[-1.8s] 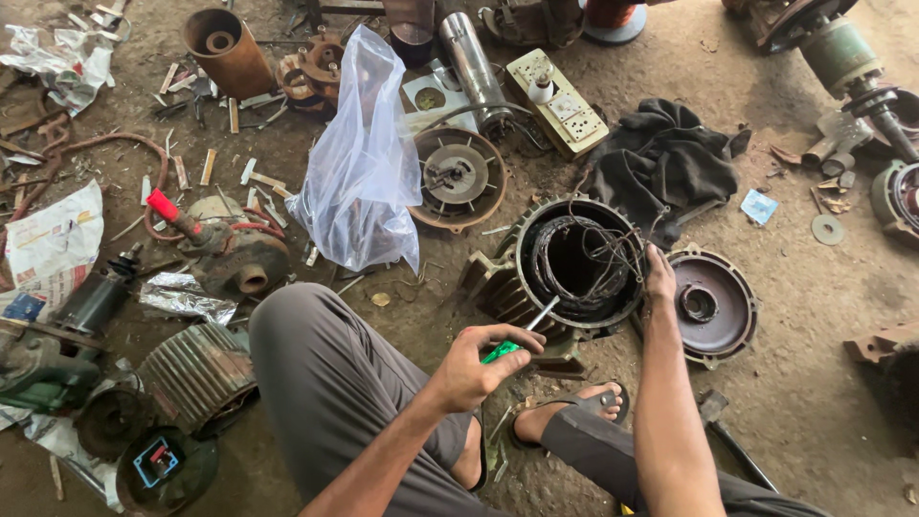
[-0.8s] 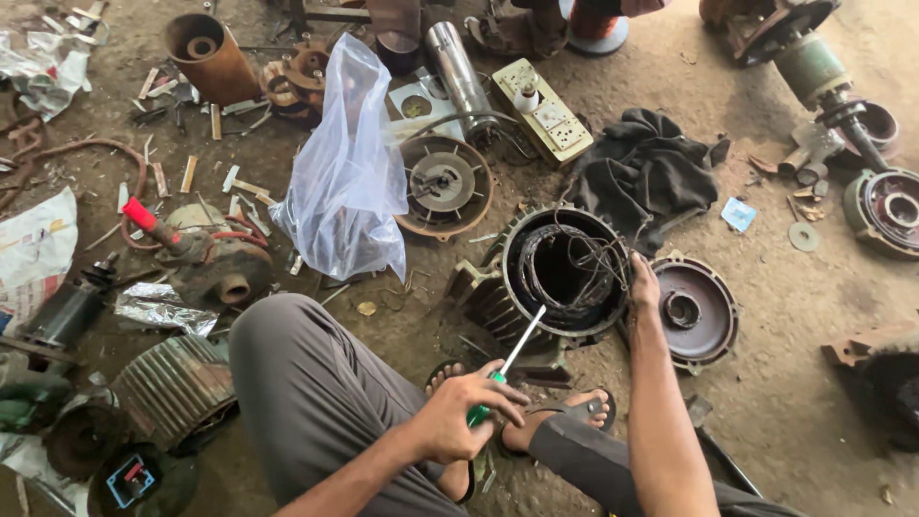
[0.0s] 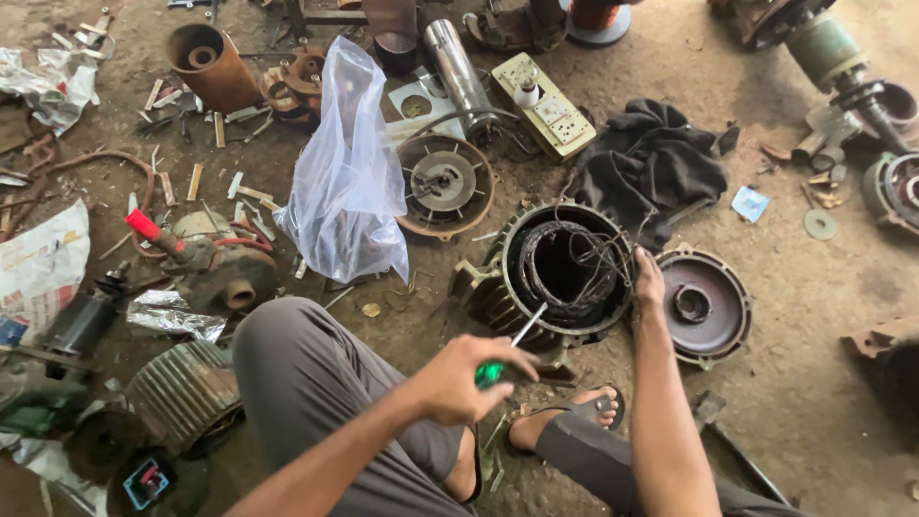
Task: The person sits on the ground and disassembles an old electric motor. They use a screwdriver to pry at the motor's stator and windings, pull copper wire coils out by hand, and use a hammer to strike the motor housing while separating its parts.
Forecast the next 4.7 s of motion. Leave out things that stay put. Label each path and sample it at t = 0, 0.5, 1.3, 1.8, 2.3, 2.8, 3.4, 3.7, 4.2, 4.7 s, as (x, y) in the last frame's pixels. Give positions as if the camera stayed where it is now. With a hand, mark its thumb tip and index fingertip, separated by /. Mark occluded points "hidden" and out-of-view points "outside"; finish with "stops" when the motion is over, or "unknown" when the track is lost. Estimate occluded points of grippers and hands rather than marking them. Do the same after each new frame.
green-handled screwdriver: (507, 349) (512, 388) (510, 337) (510, 377) (510, 376) (513, 361) (517, 379) (524, 368) (529, 389) (504, 378)
left hand: (505, 395)/(531, 380) (511, 441)/(532, 391) (511, 371)/(524, 348) (510, 423)/(523, 395) (505, 417)/(505, 369) (505, 401)/(510, 362) (513, 429)/(521, 381) (522, 412)/(521, 363) (526, 435)/(522, 383) (504, 410)/(493, 372)

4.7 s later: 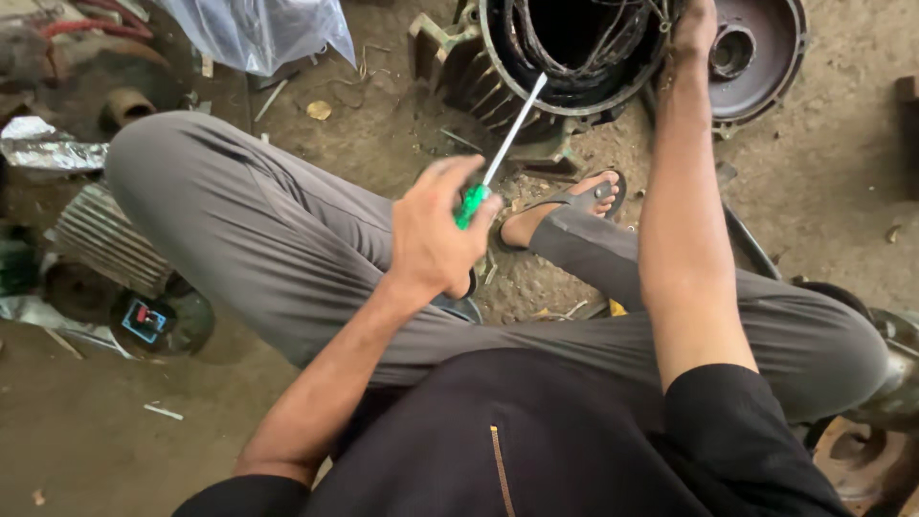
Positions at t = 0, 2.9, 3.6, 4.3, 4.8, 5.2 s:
green-handled screwdriver: (491, 172) (466, 130) (530, 157) (582, 153) (576, 161) (573, 164)
small sledgehammer with dark handle: (744, 237) (719, 221) outside outside outside outside
left hand: (493, 210)/(478, 166) (343, 155)/(390, 157) (577, 191)/(559, 204) (657, 150)/(624, 162) (651, 174)/(627, 182) (646, 192)/(612, 187)

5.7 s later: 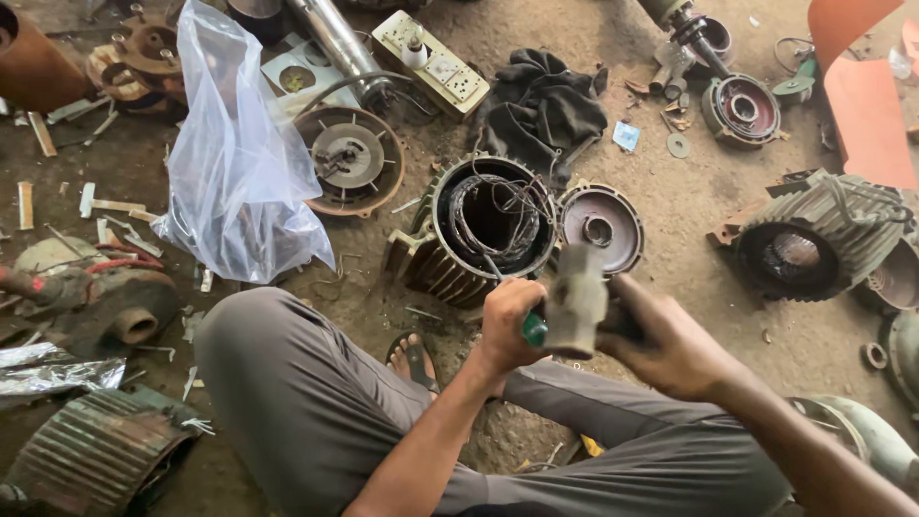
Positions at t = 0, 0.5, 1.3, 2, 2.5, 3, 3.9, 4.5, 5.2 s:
green-handled screwdriver: (523, 313) (498, 276) (518, 308) (515, 309) (516, 308) (517, 306) (512, 306) stops
small sledgehammer with dark handle: (646, 325) (644, 335) (676, 272) (670, 312) (658, 324) (704, 199) (672, 227) (676, 162) (642, 203)
left hand: (571, 322)/(543, 310) (561, 318)/(554, 306) (552, 301)/(536, 298) (559, 311)/(531, 303) (561, 314)/(534, 296) (552, 292)/(531, 300) (547, 288)/(527, 300) (550, 292)/(527, 303) (537, 288)/(521, 300)
right hand: (597, 342)/(594, 288) (588, 355)/(587, 309) (627, 280)/(631, 233) (607, 337)/(607, 291) (592, 349)/(589, 309) (640, 204)/(660, 176) (604, 235)/(625, 195) (646, 159)/(641, 136) (634, 169)/(614, 172)

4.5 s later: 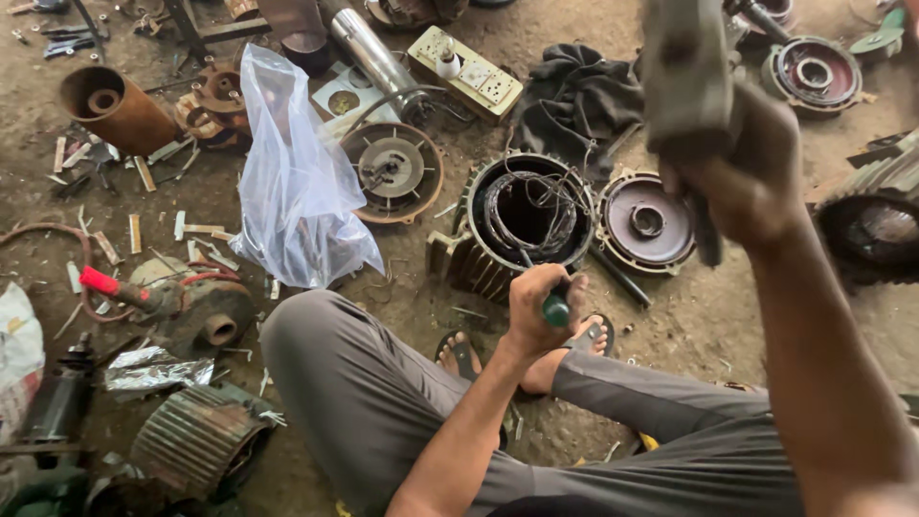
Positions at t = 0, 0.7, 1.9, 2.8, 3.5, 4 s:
green-handled screwdriver: (551, 303) (545, 304) (560, 332) (553, 317) (530, 272) hidden
small sledgehammer with dark handle: (696, 136) (671, 183) (697, 373) (677, 376) (660, 352) (658, 347)
left hand: (586, 283)/(563, 294) (573, 279)/(557, 292) (590, 316)/(574, 318) (578, 297)/(565, 306) (579, 301)/(562, 302) (581, 289)/(572, 289)
right hand: (664, 137)/(660, 115) (658, 149)/(641, 155) (632, 380)/(638, 354) (621, 386)/(623, 366) (606, 362)/(603, 330) (609, 371)/(608, 329)

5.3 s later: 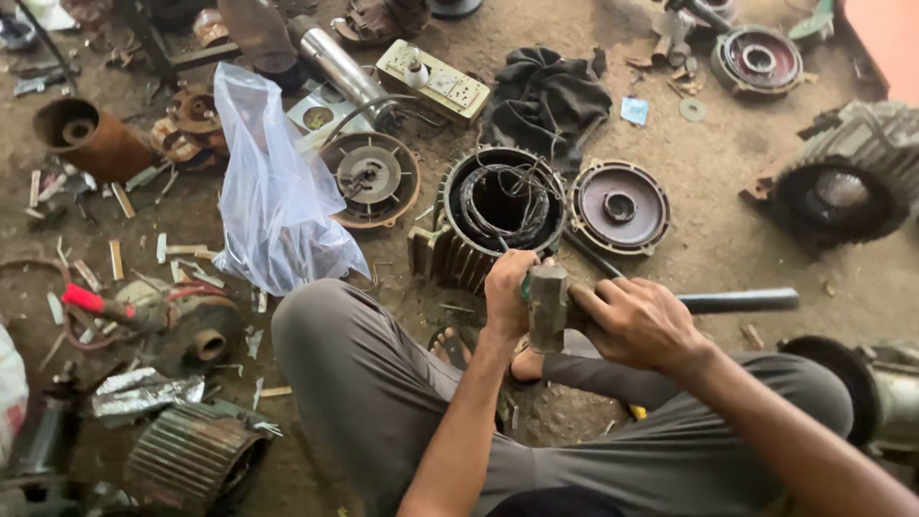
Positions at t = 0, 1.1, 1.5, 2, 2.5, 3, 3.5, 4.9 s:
green-handled screwdriver: (523, 283) (530, 279) (529, 269) (527, 284) (529, 285) (525, 272) (516, 262) hidden
small sledgehammer with dark handle: (635, 304) (646, 292) (630, 284) (642, 289) (648, 294) (627, 270) (572, 257) (736, 217)
left hand: (551, 263)/(535, 272) (565, 279)/(545, 268) (552, 260)/(538, 275) (569, 285)/(550, 273) (557, 263)/(538, 279) (551, 260)/(539, 260) (538, 245)/(530, 249) unknown
right hand: (582, 324)/(573, 288) (593, 312)/(577, 269) (586, 323)/(583, 291) (591, 314)/(603, 290) (597, 316)/(594, 291) (594, 293)/(593, 252) (585, 259)/(563, 235) (716, 236)/(743, 225)

